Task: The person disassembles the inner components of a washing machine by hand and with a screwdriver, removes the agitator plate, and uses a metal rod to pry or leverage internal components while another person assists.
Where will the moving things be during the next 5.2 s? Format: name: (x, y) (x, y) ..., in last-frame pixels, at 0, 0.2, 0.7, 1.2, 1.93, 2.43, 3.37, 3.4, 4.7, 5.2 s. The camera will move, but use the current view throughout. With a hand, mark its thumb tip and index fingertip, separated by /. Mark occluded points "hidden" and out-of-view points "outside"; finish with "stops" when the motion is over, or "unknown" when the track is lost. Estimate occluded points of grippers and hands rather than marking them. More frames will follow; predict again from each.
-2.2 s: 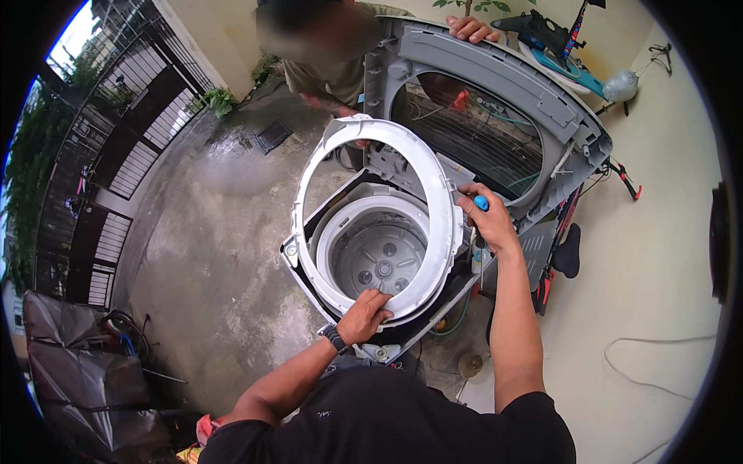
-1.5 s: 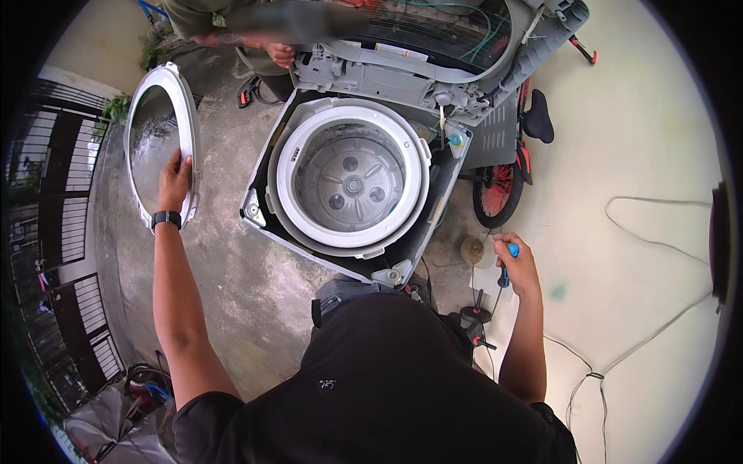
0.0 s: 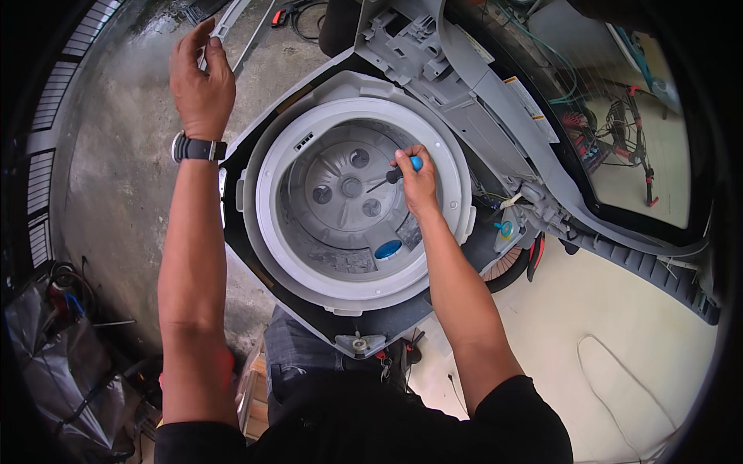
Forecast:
white plastic tub cover ring: (241, 26) (255, 37) stops
blue-handled screwdriver: (396, 174) (372, 159) (356, 155) (352, 157) (356, 165) (351, 160) (364, 170) (367, 169) (369, 197) (366, 197)
small round gray agitator cap: (351, 187) (351, 187) (351, 187) (351, 187) (351, 187) (351, 187) (350, 193) (351, 193) (274, 238) (272, 239)
left hand: (218, 38)/(213, 24) (343, 168)/(348, 159) (349, 173)/(351, 176) (346, 179)/(348, 183) (347, 185)/(350, 188) (345, 177)/(347, 180) (350, 204)/(351, 194) (350, 204)/(351, 192) (275, 249)/(269, 218) (284, 250)/(269, 223)
right hand: (399, 152)/(401, 157) (371, 135)/(372, 145) (350, 125)/(350, 132) (351, 129)/(349, 135) (353, 136)/(353, 141) (355, 133)/(349, 140) (362, 143)/(360, 149) (367, 142)/(364, 149) (371, 198)/(378, 192) (369, 197)/(374, 192)

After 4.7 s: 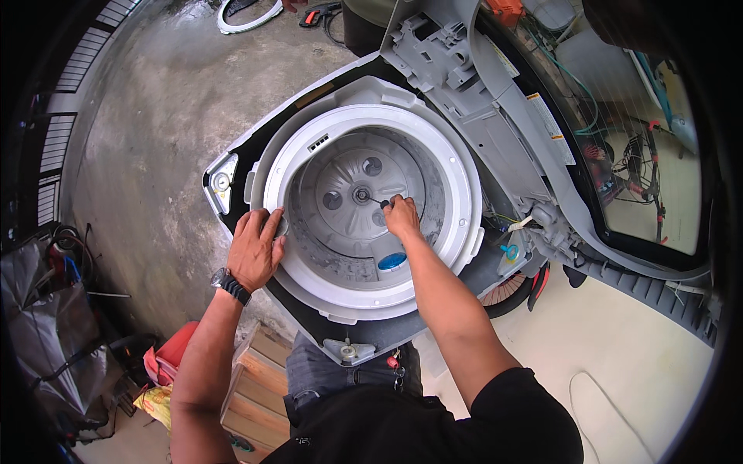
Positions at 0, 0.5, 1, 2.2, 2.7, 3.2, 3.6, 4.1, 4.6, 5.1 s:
blue-handled screwdriver: (384, 205) (381, 206) (378, 208) (378, 201) (371, 202) (366, 197) (370, 213) (372, 196) (367, 183) (367, 192)
left hand: (281, 239)/(279, 207) (290, 242)/(280, 213) (290, 246)/(283, 215) (293, 240)/(293, 218) (288, 238)/(288, 218) stops
right hand: (386, 207)/(394, 202) (384, 207)/(390, 202) (380, 210)/(390, 208) (381, 205)/(383, 200) (376, 212)/(381, 207) (367, 206)/(373, 199) (368, 204)/(366, 207) (374, 192)/(377, 197) (357, 190)/(374, 176) (371, 204)/(369, 188)

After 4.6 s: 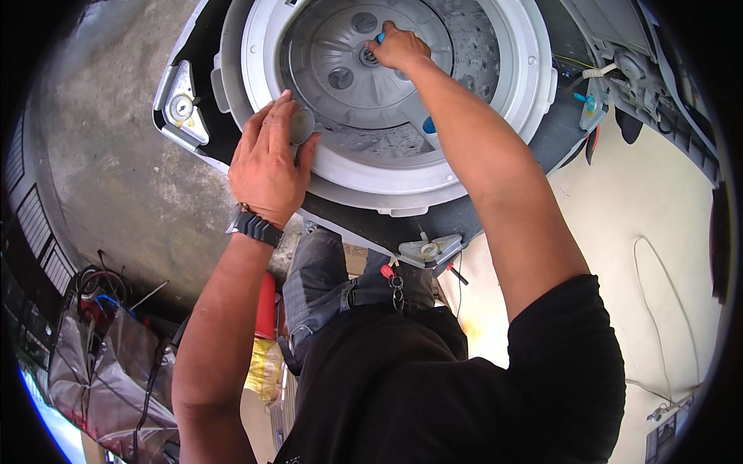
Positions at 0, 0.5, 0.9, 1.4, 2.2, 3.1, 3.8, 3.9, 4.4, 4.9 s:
blue-handled screwdriver: (378, 41) (383, 50) (385, 56) (386, 53) (388, 50) hidden hidden hidden hidden hidden
small round gray agitator cap: (301, 124) (301, 125) (306, 125) (301, 129) (292, 131) (288, 130) (282, 132) stops
left hand: (312, 137)/(296, 93) (310, 138)/(295, 102) (312, 138)/(297, 100) (313, 139)/(295, 94) (304, 142)/(288, 106) (300, 138)/(283, 99) (296, 141)/(278, 103) stops
right hand: (369, 51)/(384, 31) (393, 63)/(383, 45) (391, 63)/(390, 46) (389, 59)/(395, 48) (399, 58)/(396, 44) (395, 49)/(374, 30) (387, 52)/(380, 37) (383, 53)/(372, 37) (377, 60)/(374, 48) (385, 61)/(380, 55)

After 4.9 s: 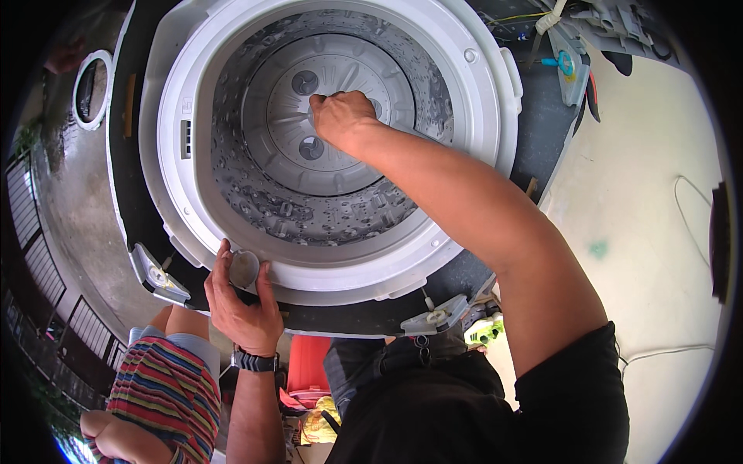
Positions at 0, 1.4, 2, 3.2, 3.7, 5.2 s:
blue-handled screwdriver: hidden hidden hidden hidden (339, 106) (316, 152)
small round gray agitator cap: (243, 269) (239, 266) (241, 265) (209, 249) (92, 113) (63, 99)
left hand: (260, 268)/(224, 248) (257, 265)/(222, 248) (259, 264)/(222, 247) (237, 250)/(190, 237) (119, 89)/(76, 107) (60, 88)/(59, 96)
right hand: (329, 123)/(325, 117) (335, 107)/(326, 101) (330, 108)/(309, 96) (308, 123)/(306, 113) (329, 135)/(325, 120) (284, 177)/(295, 178)

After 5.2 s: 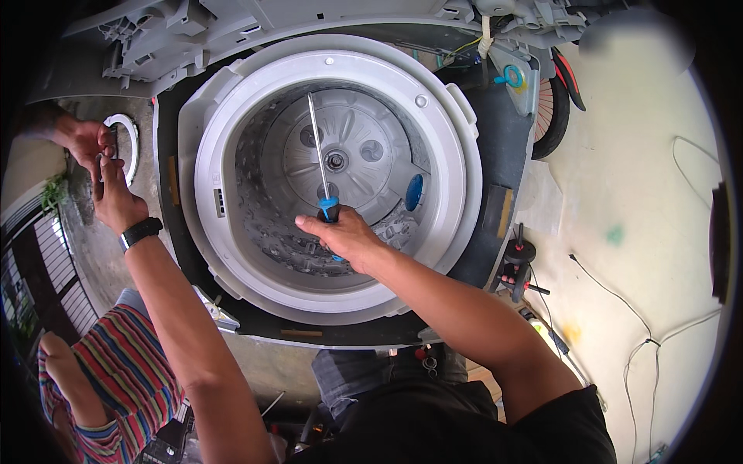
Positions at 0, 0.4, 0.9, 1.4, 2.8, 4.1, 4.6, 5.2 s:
blue-handled screwdriver: (327, 200) (371, 193) (374, 186) (367, 191) (370, 205) (472, 196) (455, 173) (260, 315)
small round gray agitator cap: (102, 166) (86, 157) hidden hidden hidden hidden hidden hidden
round gray agitator plate: (336, 160) (344, 158) (346, 166) (333, 172) (336, 168) (264, 370) (139, 366) (74, 389)
left hand: (102, 161)/(101, 165) (308, 155)/(314, 164) (309, 161)/(322, 172) (300, 175)/(308, 180) (322, 168)/(298, 173) (285, 324)/(194, 275) (165, 304)/(110, 272) (78, 304)/(85, 258)
right hand: (304, 223)/(314, 222) (363, 182)/(358, 195) (366, 180)/(363, 196) (355, 184)/(351, 194) (353, 195)/(346, 206) (479, 217)/(485, 182) (466, 195)/(468, 163) (316, 328)/(284, 295)

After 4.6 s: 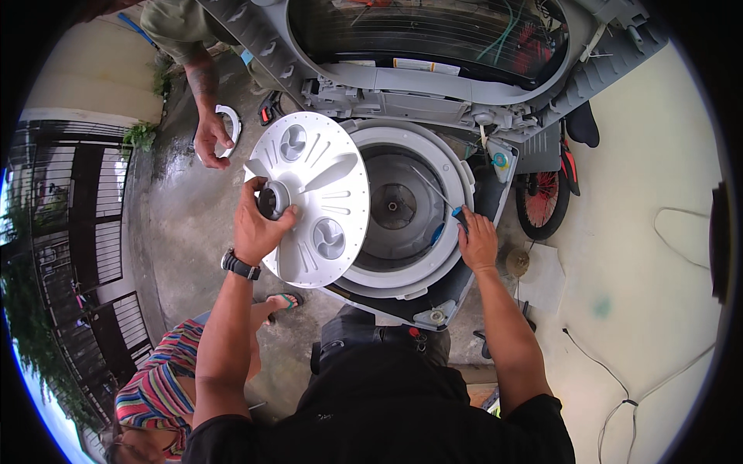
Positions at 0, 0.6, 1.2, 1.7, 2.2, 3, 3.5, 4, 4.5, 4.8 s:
blue-handled screwdriver: (456, 211) (342, 228) (321, 211) (303, 175) (451, 242) (463, 233) (469, 243) (492, 322) (483, 354) (484, 325)
round gray agitator plate: (300, 200) (236, 196) (228, 199) (209, 185) (180, 165) (253, 116) (253, 116) (253, 116) hidden hidden
left hand: (291, 209)/(265, 182) (222, 187)/(235, 172) (201, 194)/(213, 177) (186, 177)/(198, 161) (175, 166)/(187, 151) (278, 263)/(274, 269) (323, 230)/(299, 210) (320, 222)/(302, 201) (367, 266)/(362, 245) (372, 281)/(370, 264)
right hand: (461, 227)/(464, 206) (364, 246)/(358, 221) (342, 225)/(332, 202) (325, 191)/(316, 166) (459, 258)/(462, 239) (463, 247)/(469, 234) (467, 260)/(478, 242) (487, 333)/(496, 323) (482, 357)/(480, 358) (484, 326)/(481, 330)

